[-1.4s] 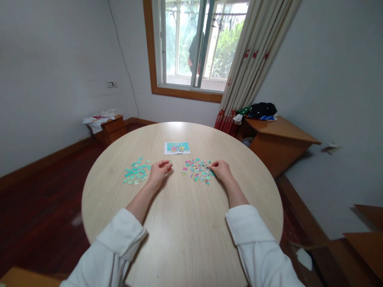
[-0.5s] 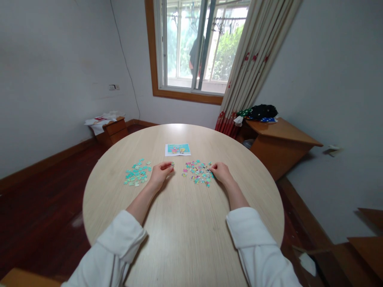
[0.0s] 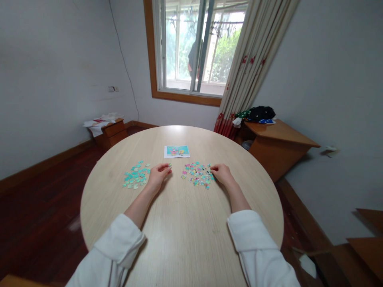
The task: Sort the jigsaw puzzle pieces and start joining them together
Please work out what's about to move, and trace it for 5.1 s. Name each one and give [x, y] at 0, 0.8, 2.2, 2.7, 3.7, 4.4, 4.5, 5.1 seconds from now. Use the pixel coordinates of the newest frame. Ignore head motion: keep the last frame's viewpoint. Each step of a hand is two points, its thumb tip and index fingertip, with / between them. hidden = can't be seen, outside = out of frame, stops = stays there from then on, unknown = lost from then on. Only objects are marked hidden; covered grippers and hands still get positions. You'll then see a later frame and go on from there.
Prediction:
small green jigsaw piece: [169, 166] [169, 166] [168, 167] [168, 166] [173, 169] [178, 171] stops
small yellow-green jigsaw piece: [209, 168] [211, 168] [207, 161] [208, 162] [187, 167] [181, 172] stops
left hand: [173, 168]/[169, 165] [171, 167]/[168, 167] [170, 166]/[167, 166] [171, 166]/[168, 163] [177, 169]/[173, 165] [181, 174]/[179, 168] stops
right hand: [211, 172]/[209, 171] [210, 173]/[211, 171] [207, 160]/[208, 158] [208, 159]/[209, 160] [187, 168]/[186, 164] [180, 172]/[182, 172] stops

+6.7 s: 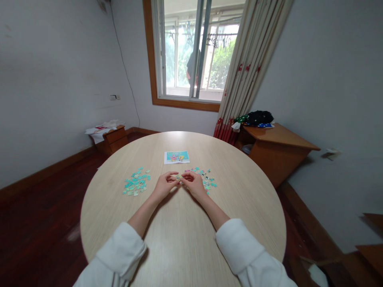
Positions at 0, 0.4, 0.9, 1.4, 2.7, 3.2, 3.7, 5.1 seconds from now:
small green jigsaw piece: [178, 177] [177, 177] [179, 177] [179, 177] [177, 180] [176, 188] [174, 196] [175, 195]
small yellow-green jigsaw piece: [181, 177] [180, 177] [181, 177] [181, 177] [179, 179] [178, 187] [176, 194] [179, 194]
left hand: [183, 181]/[179, 175] [183, 182]/[179, 175] [183, 182]/[180, 176] [182, 182]/[179, 176] [181, 182]/[176, 170] [171, 175]/[170, 168] [168, 175]/[168, 168] [175, 181]/[169, 185]
right hand: [179, 179]/[181, 177] [179, 178]/[181, 176] [179, 179]/[180, 176] [179, 179]/[181, 176] [179, 178]/[179, 180] [177, 183]/[177, 186] [175, 193]/[176, 194] [189, 178]/[190, 180]

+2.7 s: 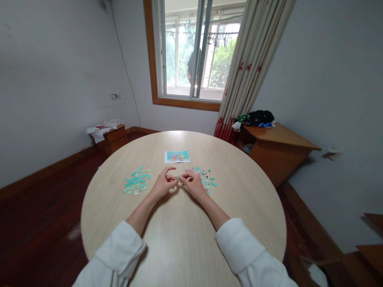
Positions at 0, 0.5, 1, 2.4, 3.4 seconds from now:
small green jigsaw piece: [177, 179] [176, 187] [174, 196] stops
small yellow-green jigsaw piece: [179, 179] [178, 186] [176, 193] stops
left hand: [181, 181]/[176, 170] [172, 174]/[170, 167] [169, 174]/[168, 167] [175, 180]/[169, 184] [174, 179]/[170, 181]
right hand: [179, 177]/[179, 180] [177, 183]/[178, 185] [175, 192]/[176, 193] [190, 177]/[190, 179] [204, 171]/[202, 171]

